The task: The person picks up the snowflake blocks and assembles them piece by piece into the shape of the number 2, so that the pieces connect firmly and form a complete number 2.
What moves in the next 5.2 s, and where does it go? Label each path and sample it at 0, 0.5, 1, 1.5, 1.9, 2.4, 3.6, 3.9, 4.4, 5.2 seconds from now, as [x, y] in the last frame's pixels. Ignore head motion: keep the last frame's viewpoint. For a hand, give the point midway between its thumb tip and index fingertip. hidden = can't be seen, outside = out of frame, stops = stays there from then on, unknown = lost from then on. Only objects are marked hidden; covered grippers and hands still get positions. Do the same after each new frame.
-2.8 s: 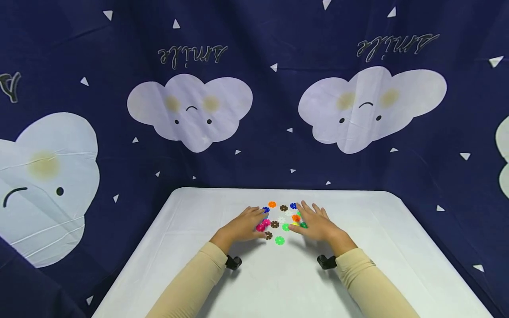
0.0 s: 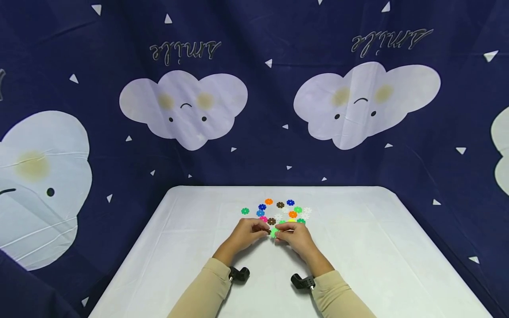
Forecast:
right hand: [276, 231] [275, 232] [275, 234] [275, 234] [275, 232] [274, 230] [283, 224] stops

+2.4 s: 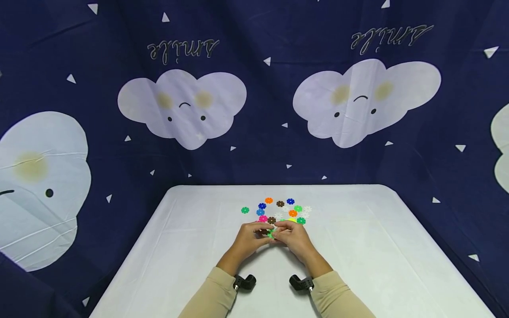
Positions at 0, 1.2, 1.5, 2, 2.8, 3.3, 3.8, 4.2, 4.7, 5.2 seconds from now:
right hand: [274, 230] [283, 223] stops

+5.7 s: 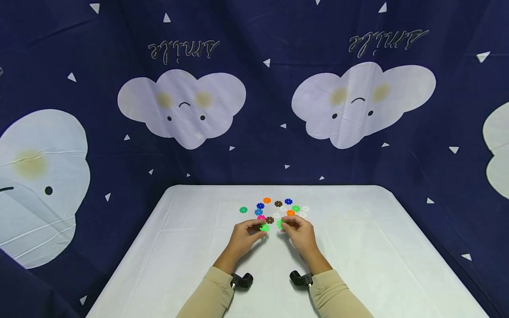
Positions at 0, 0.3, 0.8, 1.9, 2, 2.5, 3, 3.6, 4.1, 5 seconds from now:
light green snowflake block: [280, 223] [278, 225] [277, 226] [274, 229] [274, 228] [272, 229] stops
right hand: [282, 223] [281, 224] [280, 225] [277, 228] [277, 228] [277, 229] stops

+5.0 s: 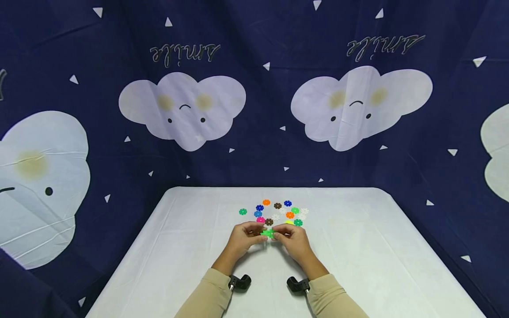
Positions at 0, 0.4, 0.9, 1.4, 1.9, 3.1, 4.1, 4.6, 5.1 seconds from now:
right hand: [274, 233] [274, 232] [272, 232] [270, 234] [271, 233] [290, 223] stops

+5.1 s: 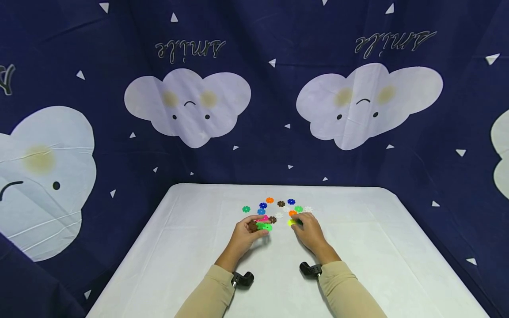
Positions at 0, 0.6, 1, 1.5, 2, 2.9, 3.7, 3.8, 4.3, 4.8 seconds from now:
yellow snowflake block: [291, 223] [292, 224] [291, 223] [287, 225] [284, 226] [277, 230] [274, 232] stops
right hand: [293, 222] [293, 223] [292, 223] [288, 225] [286, 226] [280, 230] [277, 232] stops

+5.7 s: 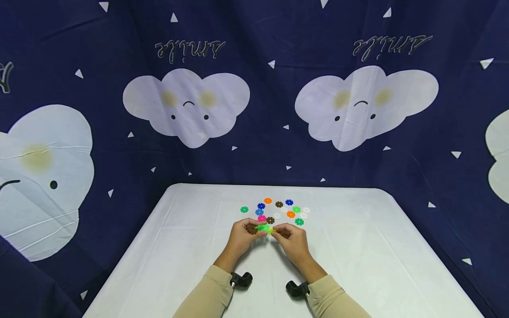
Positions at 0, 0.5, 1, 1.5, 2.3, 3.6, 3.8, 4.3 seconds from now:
right hand: [272, 232] [273, 232] [273, 231] [273, 229] [272, 230] [291, 219] [294, 218] [299, 219]

